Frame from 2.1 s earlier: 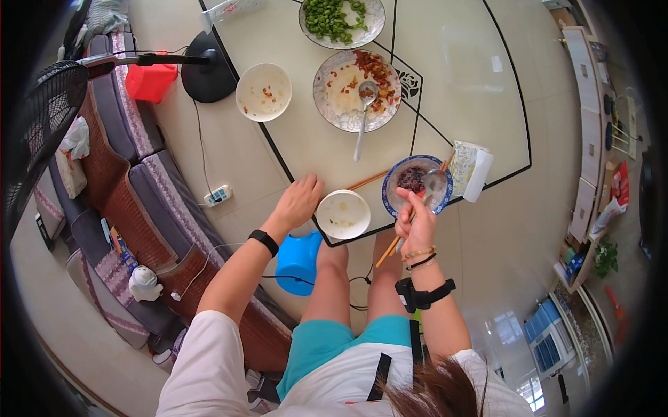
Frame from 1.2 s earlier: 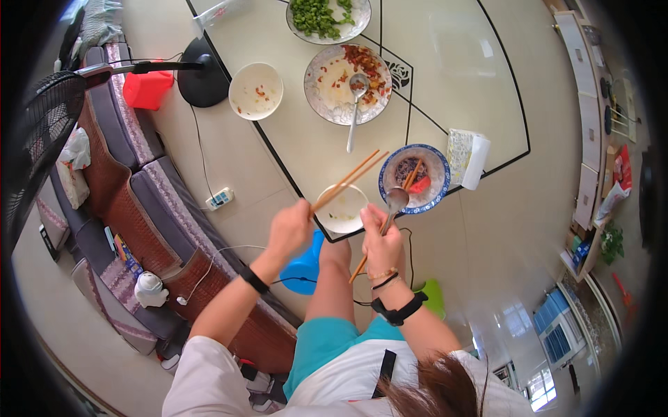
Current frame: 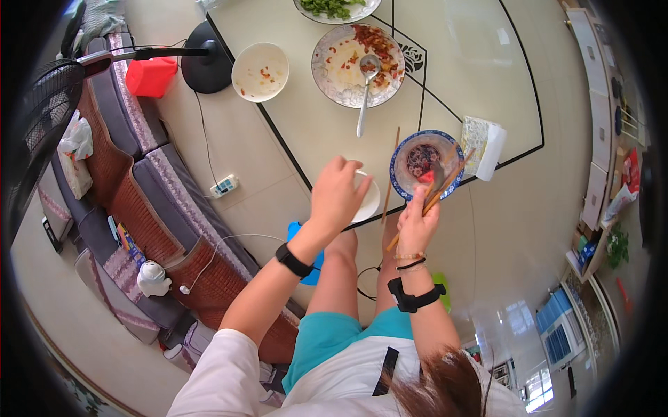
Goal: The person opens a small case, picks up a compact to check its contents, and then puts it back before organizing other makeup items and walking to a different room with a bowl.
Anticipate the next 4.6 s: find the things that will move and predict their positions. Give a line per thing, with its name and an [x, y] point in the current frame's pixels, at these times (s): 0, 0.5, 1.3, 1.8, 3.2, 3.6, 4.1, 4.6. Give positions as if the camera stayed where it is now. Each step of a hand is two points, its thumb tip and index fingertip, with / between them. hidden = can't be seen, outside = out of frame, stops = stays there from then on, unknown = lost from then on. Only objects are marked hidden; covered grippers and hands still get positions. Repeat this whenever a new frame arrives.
white bowl with red food scraps: [260, 72] [260, 72] [260, 72] [261, 70] [344, 203] [339, 200] [336, 200] [354, 210]
small white bowl: [362, 198] [362, 198] [362, 198] [362, 198] [348, 199] [345, 197] [344, 197] [365, 209]
bunch of wooden chopsticks and spoon: [428, 203] [435, 206] [409, 166] [419, 173] [455, 190] [444, 177] [446, 173] [449, 190]
blue-rimmed bowl: [427, 166] [427, 166] [427, 166] [427, 166] [420, 165] [411, 160] [413, 155] [421, 147]
left hand: [366, 175]/[361, 167] [383, 148]/[372, 150] [371, 121]/[367, 126] [257, 91]/[265, 90] [326, 208]/[324, 190] [320, 209]/[316, 191] [319, 207]/[316, 191] [332, 216]/[331, 197]
right hand: [422, 189]/[415, 190] [420, 198]/[412, 208] [380, 181]/[398, 179] [405, 188]/[403, 191] [439, 191]/[441, 191] [428, 186]/[430, 190] [430, 183]/[432, 184] [437, 192]/[431, 196]

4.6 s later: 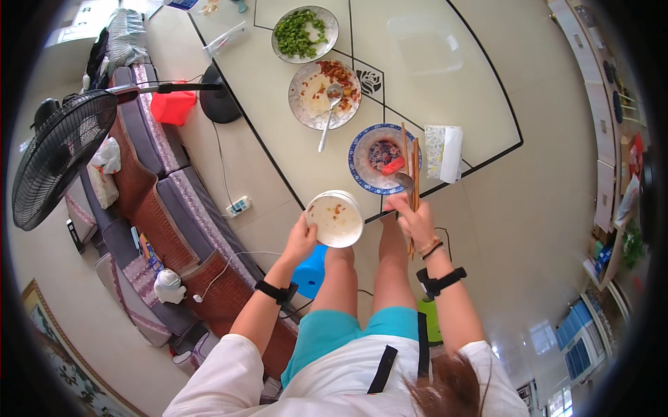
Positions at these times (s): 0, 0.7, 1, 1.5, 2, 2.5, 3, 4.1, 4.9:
white bowl with red food scraps: [335, 219] [396, 251] [466, 316] [470, 304] [469, 286] [478, 345] [531, 384] [505, 406] [531, 405]
small white bowl: [335, 214] [395, 239] [460, 293] [466, 294] [465, 277] [474, 323] hidden hidden hidden
bunch of wooden chopsticks and spoon: [412, 193] [435, 198] [500, 291] [482, 307] [499, 281] [502, 333] [525, 374] [490, 413] [521, 410]
plate of leftovers with spoon: [325, 94] [325, 94] [325, 94] [325, 94] [315, 104] [267, 165] [537, 338] [577, 363] [560, 388]
left hand: [315, 224]/[315, 208] [357, 243]/[364, 217] [374, 244]/[378, 229] [294, 115]/[295, 116] [303, 133]/[307, 128] [252, 190]/[257, 174] [465, 325]/[468, 307] [581, 349]/[579, 348] [562, 379]/[562, 377]
right hand: [397, 195]/[398, 201] [419, 243]/[405, 225] [473, 317]/[474, 286] [472, 318]/[469, 302] [471, 305]/[470, 282] [478, 347]/[474, 331] [515, 378]/[513, 370] [495, 409]/[497, 404] [523, 408]/[524, 405]

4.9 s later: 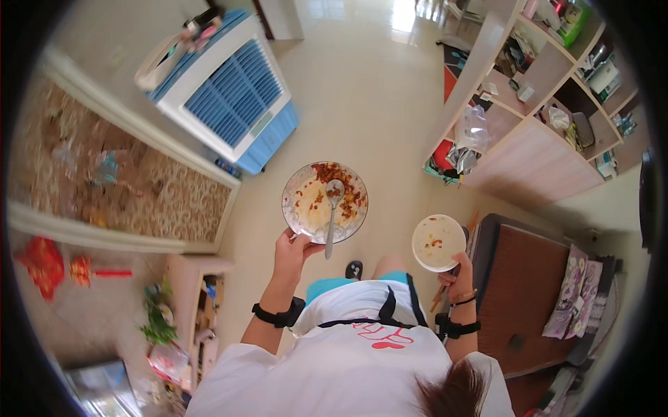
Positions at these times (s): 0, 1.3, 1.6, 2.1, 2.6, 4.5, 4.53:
white bowl with red food scraps: [438, 243] [430, 19] outside outside outside outside outside
bunch of wooden chopsticks and spoon: [462, 255] [444, 16] outside outside outside outside outside
plate of leftovers with spoon: [325, 202] outside outside outside outside outside outside
left hand: [306, 237]/[308, 226] outside/[347, 1] outside outside outside outside outside
right hand: [456, 255]/[448, 253] [437, 19]/[433, 21] outside outside outside outside outside

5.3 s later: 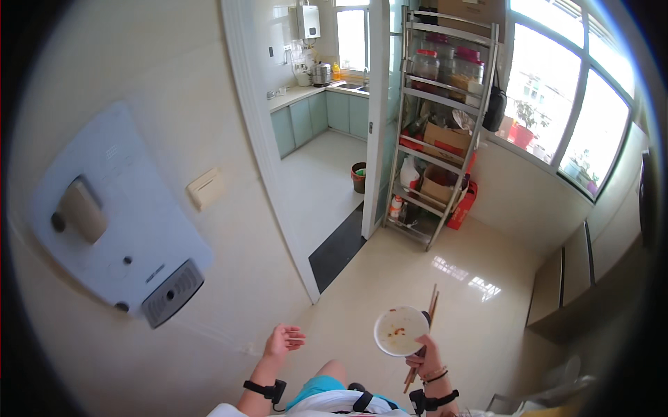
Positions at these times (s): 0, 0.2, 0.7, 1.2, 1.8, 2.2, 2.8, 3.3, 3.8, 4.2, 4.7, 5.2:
white bowl with red food scraps: [402, 332] [387, 271] [356, 195] [325, 132] [356, 114] [349, 97] [358, 90] [364, 96] [363, 105] [366, 106] [366, 100] [366, 100]
bunch of wooden chopsticks and spoon: [427, 328] [407, 254] [367, 164] [332, 113] [355, 100] [349, 84] [358, 78] [366, 85] [365, 95] [365, 96] [364, 88] [364, 86]
left hand: [283, 324]/[300, 332] [296, 280]/[312, 289] [313, 189]/[325, 196] [264, 165]/[275, 170] [298, 106]/[305, 112] [287, 100]/[293, 106] [337, 77]/[339, 80] [357, 80]/[358, 79] [364, 85]/[367, 82] [362, 88]/[363, 88] [364, 93]/[365, 95] [360, 93]/[361, 97]
right hand: [418, 339]/[409, 340] [402, 274]/[398, 278] [367, 185]/[369, 189] [331, 126]/[331, 128] [358, 108]/[355, 110] [352, 91]/[350, 93] [359, 86]/[358, 88] [363, 93]/[364, 95] [362, 103]/[363, 104] [365, 105]/[363, 106] [363, 98]/[362, 99] [365, 94]/[365, 95]

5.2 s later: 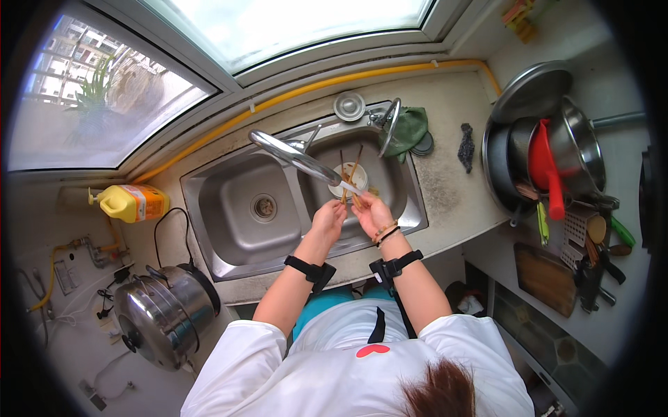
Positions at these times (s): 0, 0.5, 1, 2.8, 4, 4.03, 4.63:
left hand: [336, 199]/[341, 199] [333, 201]/[335, 201] [314, 148]/[329, 145] [509, 330]/[510, 327] [562, 343]/[560, 343] [563, 344]/[561, 345] [563, 362]/[561, 362]
right hand: [362, 196]/[357, 190] [392, 221]/[393, 206] [439, 270]/[436, 262] [387, 386]/[385, 385] [537, 384]/[538, 382] [535, 386]/[535, 385] [527, 403]/[528, 402]

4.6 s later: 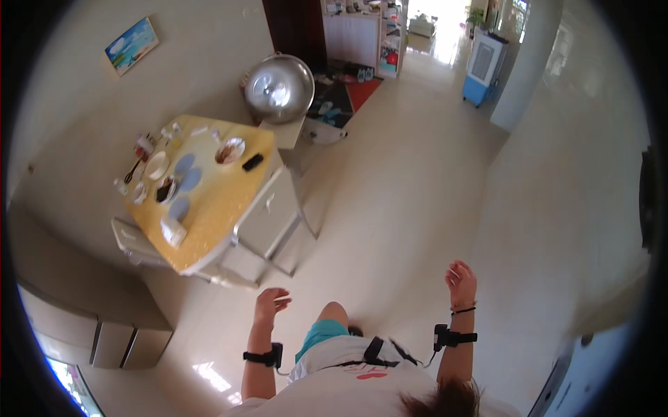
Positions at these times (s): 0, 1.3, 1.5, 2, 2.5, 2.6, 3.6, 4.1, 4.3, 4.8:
left hand: [275, 289]/[283, 290] [321, 80]/[321, 81] [356, 53]/[357, 56] [386, 44]/[386, 45] [422, 32]/[422, 34] [427, 30]/[427, 32] [421, 21]/[422, 22] [412, 23]/[413, 24] [408, 24]/[408, 24] [415, 15]/[415, 16]
right hand: [462, 268]/[458, 265] [444, 74]/[443, 75] [461, 89]/[460, 91] [463, 65]/[462, 65] [469, 61]/[469, 62] [473, 65]/[473, 66] [469, 50]/[469, 50] [450, 28]/[450, 28] [443, 22]/[443, 23] [453, 33]/[453, 34]

